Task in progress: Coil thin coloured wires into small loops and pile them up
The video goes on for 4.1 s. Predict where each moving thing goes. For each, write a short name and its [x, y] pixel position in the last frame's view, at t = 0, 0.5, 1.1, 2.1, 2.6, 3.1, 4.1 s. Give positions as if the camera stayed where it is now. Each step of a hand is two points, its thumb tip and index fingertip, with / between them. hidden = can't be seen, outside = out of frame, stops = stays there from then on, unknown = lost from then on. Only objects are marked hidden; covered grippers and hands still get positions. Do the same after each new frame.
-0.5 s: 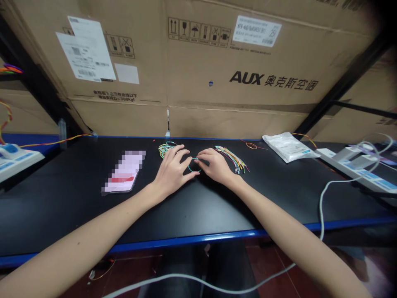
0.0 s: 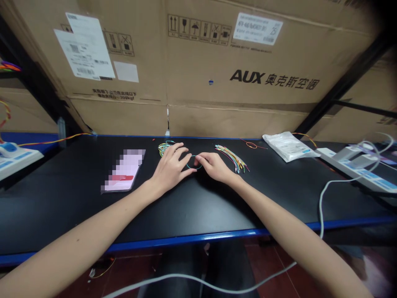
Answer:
thin green wire: [194, 162] [194, 165] [195, 163] [194, 163] [202, 153] [209, 154] [211, 156]
left hand: [194, 169]/[192, 159] [196, 171]/[194, 162] [189, 165]/[190, 163] [189, 162]/[189, 165] [194, 169]/[192, 171] [194, 173]/[194, 170] [194, 173]/[196, 175]
right hand: [197, 158]/[196, 167] [196, 161]/[197, 168] [197, 159]/[193, 164] [194, 158]/[192, 161] [206, 144]/[203, 147] [207, 143]/[207, 148] [205, 154]/[206, 143]

